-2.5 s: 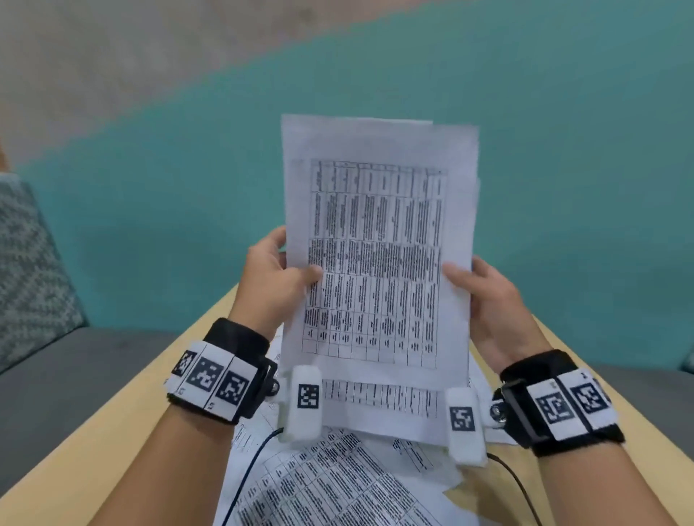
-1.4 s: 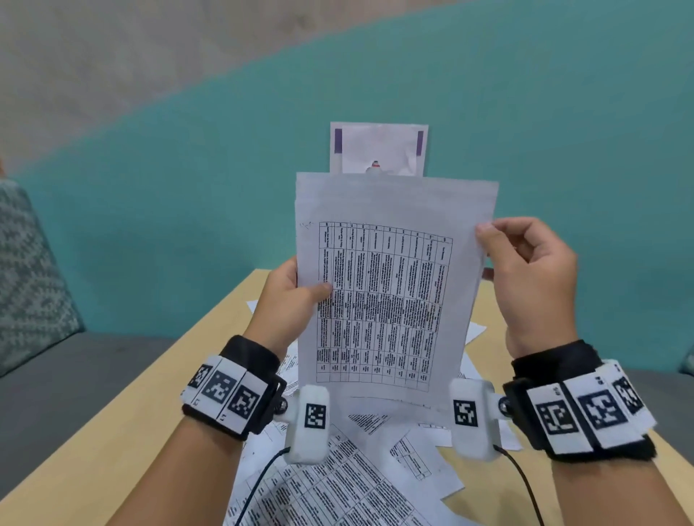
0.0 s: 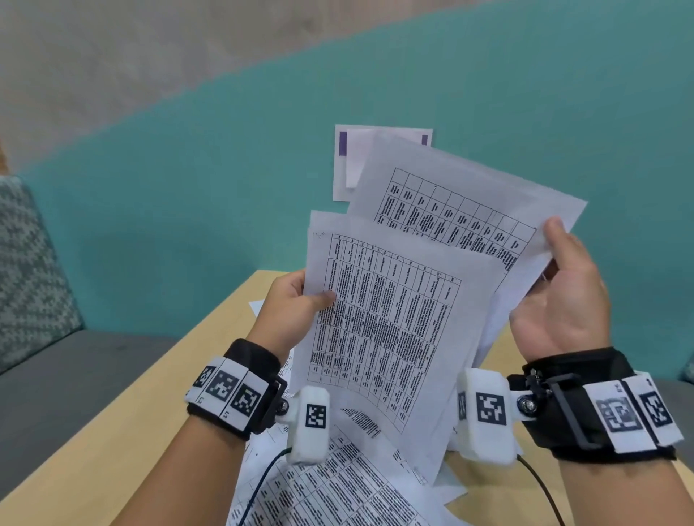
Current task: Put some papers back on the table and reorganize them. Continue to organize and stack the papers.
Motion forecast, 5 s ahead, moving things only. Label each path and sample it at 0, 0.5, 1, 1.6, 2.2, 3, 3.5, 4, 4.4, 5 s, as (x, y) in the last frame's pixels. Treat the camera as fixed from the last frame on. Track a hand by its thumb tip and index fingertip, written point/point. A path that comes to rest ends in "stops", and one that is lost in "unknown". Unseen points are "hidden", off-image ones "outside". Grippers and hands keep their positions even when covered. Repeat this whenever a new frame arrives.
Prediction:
stack of printed papers: (401, 309) (388, 294) (388, 303) (389, 315) (387, 322) (388, 319) (381, 289) (297, 353) (296, 351) (285, 348)
large bunch of loose printed sheets: (336, 483) (336, 483) (336, 483) (336, 483) (336, 483) (336, 483) (336, 483) (336, 483) (336, 483) outside
left hand: (333, 294)/(340, 277) (318, 281)/(321, 264) (330, 284)/(330, 264) (330, 274)/(312, 213) (325, 275)/(323, 216) (335, 301)/(336, 275) (320, 297)/(321, 266) (254, 394)/(244, 363) (256, 393)/(245, 365) (250, 398)/(239, 370)
right hand: (542, 223)/(536, 223) (473, 239)/(450, 242) (440, 278)/(440, 259) (461, 265)/(489, 229) (457, 269)/(468, 234) (436, 314)/(434, 284) (444, 291)/(453, 273) (428, 453)/(457, 464) (373, 511)/(415, 465) (381, 484)/(410, 443)

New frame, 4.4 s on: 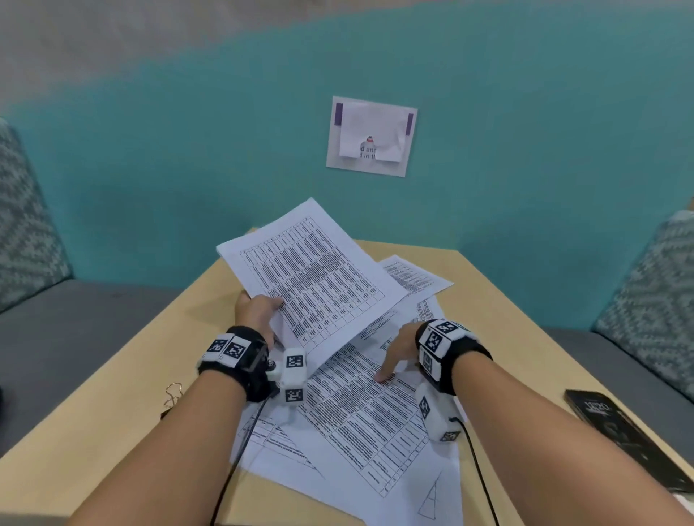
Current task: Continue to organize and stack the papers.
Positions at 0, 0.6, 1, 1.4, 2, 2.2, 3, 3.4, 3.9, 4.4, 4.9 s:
stack of printed papers: (311, 278) (301, 276) (286, 266) (276, 264) (268, 267) (272, 273) (312, 306) (313, 313) (294, 329) (284, 309) (285, 310)
large bunch of loose printed sheets: (363, 407) (362, 400) (357, 380) (375, 338) (411, 292) (435, 275) (462, 232) (454, 212) (383, 266) (367, 323) (352, 341)
left hand: (281, 307)/(271, 287) (276, 311)/(263, 293) (267, 302)/(253, 288) (261, 300)/(240, 288) (252, 306)/(230, 293) (250, 307)/(232, 289) (264, 319)/(256, 302) (268, 323)/(262, 307) (267, 290)/(261, 295) (240, 267)/(283, 284) (266, 256)/(278, 278)
right hand: (374, 369)/(399, 351) (380, 354)/(397, 337) (370, 343)/(398, 340) (407, 324)/(422, 324) (445, 309)/(457, 318) (455, 292)/(469, 305) (477, 269)/(480, 271) (472, 243)/(468, 247) (413, 297)/(416, 301) (401, 328)/(406, 325) (406, 335)/(408, 332)

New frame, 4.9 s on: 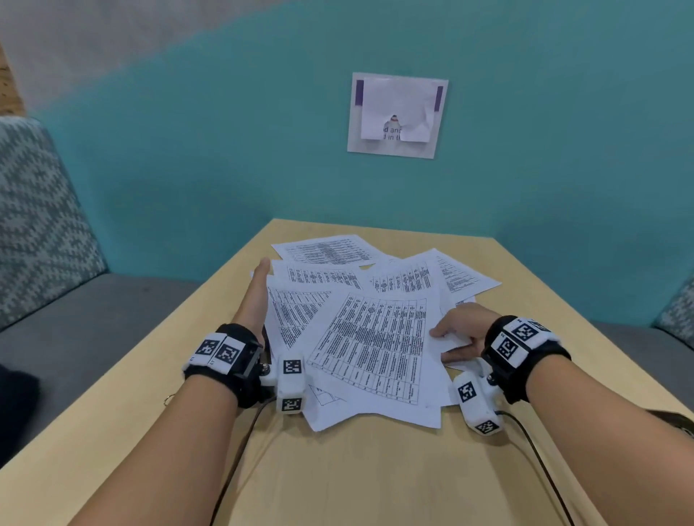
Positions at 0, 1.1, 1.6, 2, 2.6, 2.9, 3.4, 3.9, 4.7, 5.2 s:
stack of printed papers: (298, 309) (342, 338) (342, 268) (391, 182) (393, 195) (391, 204) (394, 220) (395, 212) (394, 219) (388, 218)
large bunch of loose printed sheets: (374, 342) (351, 350) hidden hidden hidden hidden hidden hidden hidden hidden
left hand: (275, 252)/(292, 274) (283, 334)/(293, 315) (287, 284)/(287, 258) (337, 214)/(332, 190) (340, 234)/(339, 211) (344, 237)/(344, 214) (332, 218)/(334, 200) (329, 187)/(333, 196) (317, 186)/(316, 188) (274, 173)/(270, 174)
right hand: (434, 338)/(436, 333) (389, 336)/(401, 336) (395, 282)/(391, 271) (439, 208)/(445, 215) (442, 214)/(437, 221) (426, 237)/(428, 228) (430, 243)/(433, 233) (434, 230)/(437, 222) (431, 241)/(432, 230) (446, 241)/(453, 235)

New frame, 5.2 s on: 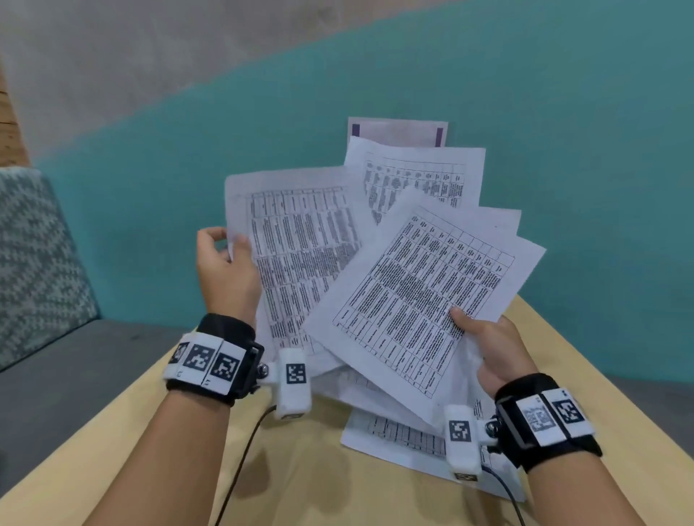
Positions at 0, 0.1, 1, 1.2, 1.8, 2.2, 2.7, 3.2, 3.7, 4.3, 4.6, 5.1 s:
stack of printed papers: (374, 282) (375, 276) (375, 286) (360, 274) (368, 290) (373, 259) (379, 275) (374, 287) (379, 292) (475, 277) (382, 299) (372, 299)
left hand: (239, 233)/(233, 235) (223, 218)/(219, 221) (296, 250)/(281, 247) (276, 243)/(266, 253) (299, 271)/(292, 266) (310, 254)/(307, 229) (296, 216)/(303, 220) (267, 208)/(273, 215) (248, 199)/(249, 208) (241, 188)/(240, 194) (279, 231)/(269, 218) (309, 268)/(293, 226)
right hand: (446, 308)/(455, 297) (460, 304)/(469, 295) (435, 292)/(431, 276) (422, 297)/(415, 279) (447, 270)/(414, 276) (431, 287)/(435, 274) (435, 294)/(439, 287) (435, 298)/(433, 288) (445, 303)/(442, 291) (504, 288)/(508, 283) (457, 295)/(454, 289) (429, 294)/(424, 279)

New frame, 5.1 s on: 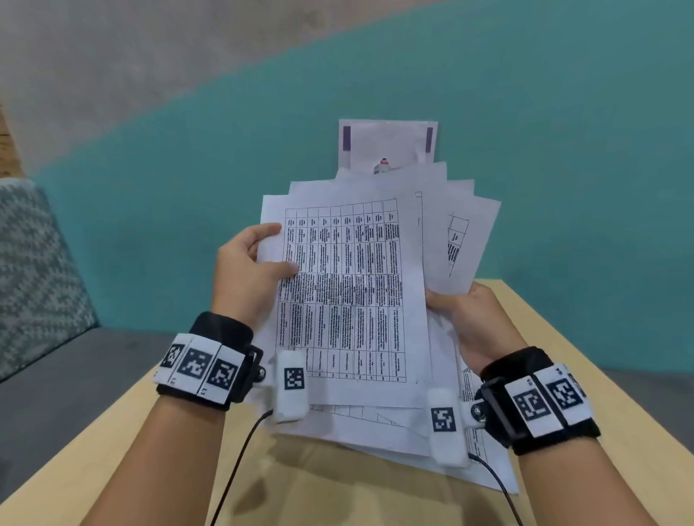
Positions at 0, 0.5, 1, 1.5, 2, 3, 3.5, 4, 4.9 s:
stack of printed papers: (363, 298) (364, 297) (379, 271) (383, 297) (330, 254) (398, 290) (395, 318) (406, 282) (376, 275)
left hand: (300, 269)/(284, 228) (311, 267)/(301, 260) (323, 260)/(318, 248) (329, 294)/(328, 269) (295, 267)/(280, 254) (306, 276)/(304, 266) (313, 304)/(315, 281) (329, 276)/(275, 268) (319, 278)/(310, 241)
right hand: (419, 291)/(414, 276) (426, 304)/(413, 284) (432, 277)/(433, 267) (428, 298)/(432, 282) (426, 289)/(465, 275) (469, 306)/(469, 284) (456, 305)/(458, 286) (476, 288)/(486, 277) (465, 257)/(468, 256)

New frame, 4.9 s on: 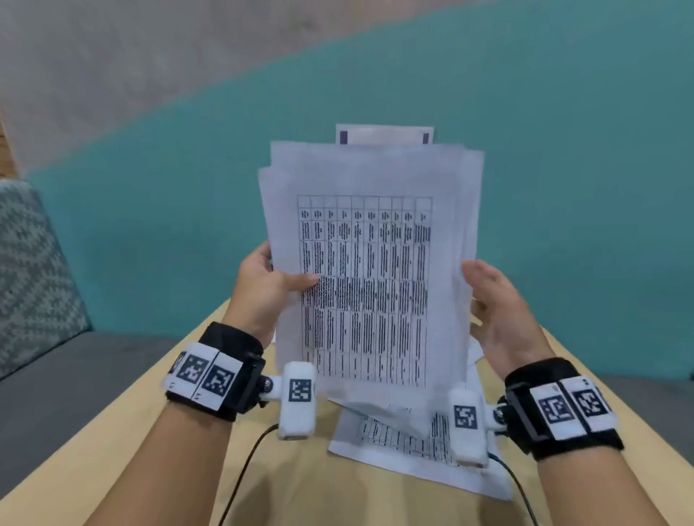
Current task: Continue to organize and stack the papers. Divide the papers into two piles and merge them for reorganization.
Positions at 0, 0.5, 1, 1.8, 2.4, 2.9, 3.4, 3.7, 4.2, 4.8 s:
stack of printed papers: (371, 280) (383, 280) (381, 311) (387, 303) (388, 306) (388, 310) (286, 301) (294, 316) (272, 315) (272, 318)
small bunch of loose printed sheets: (407, 436) (407, 436) (407, 436) (407, 436) (407, 436) (407, 436) (407, 436) (407, 436) (306, 392) (379, 375)
left hand: (314, 282)/(306, 246) (329, 287)/(324, 255) (327, 296)/(324, 272) (334, 295)/(335, 273) (337, 286)/(335, 266) (339, 315)/(342, 288) (260, 327)/(244, 310) (272, 352)/(264, 341) (261, 351)/(256, 349) (261, 352)/(262, 351)
right hand: (459, 262)/(462, 261) (434, 286)/(440, 271) (436, 323)/(431, 294) (436, 305)/(437, 276) (435, 301)/(433, 279) (430, 324)/(427, 298) (424, 323)/(420, 324) (448, 356)/(460, 358) (415, 376)/(443, 361) (476, 375)/(487, 377)

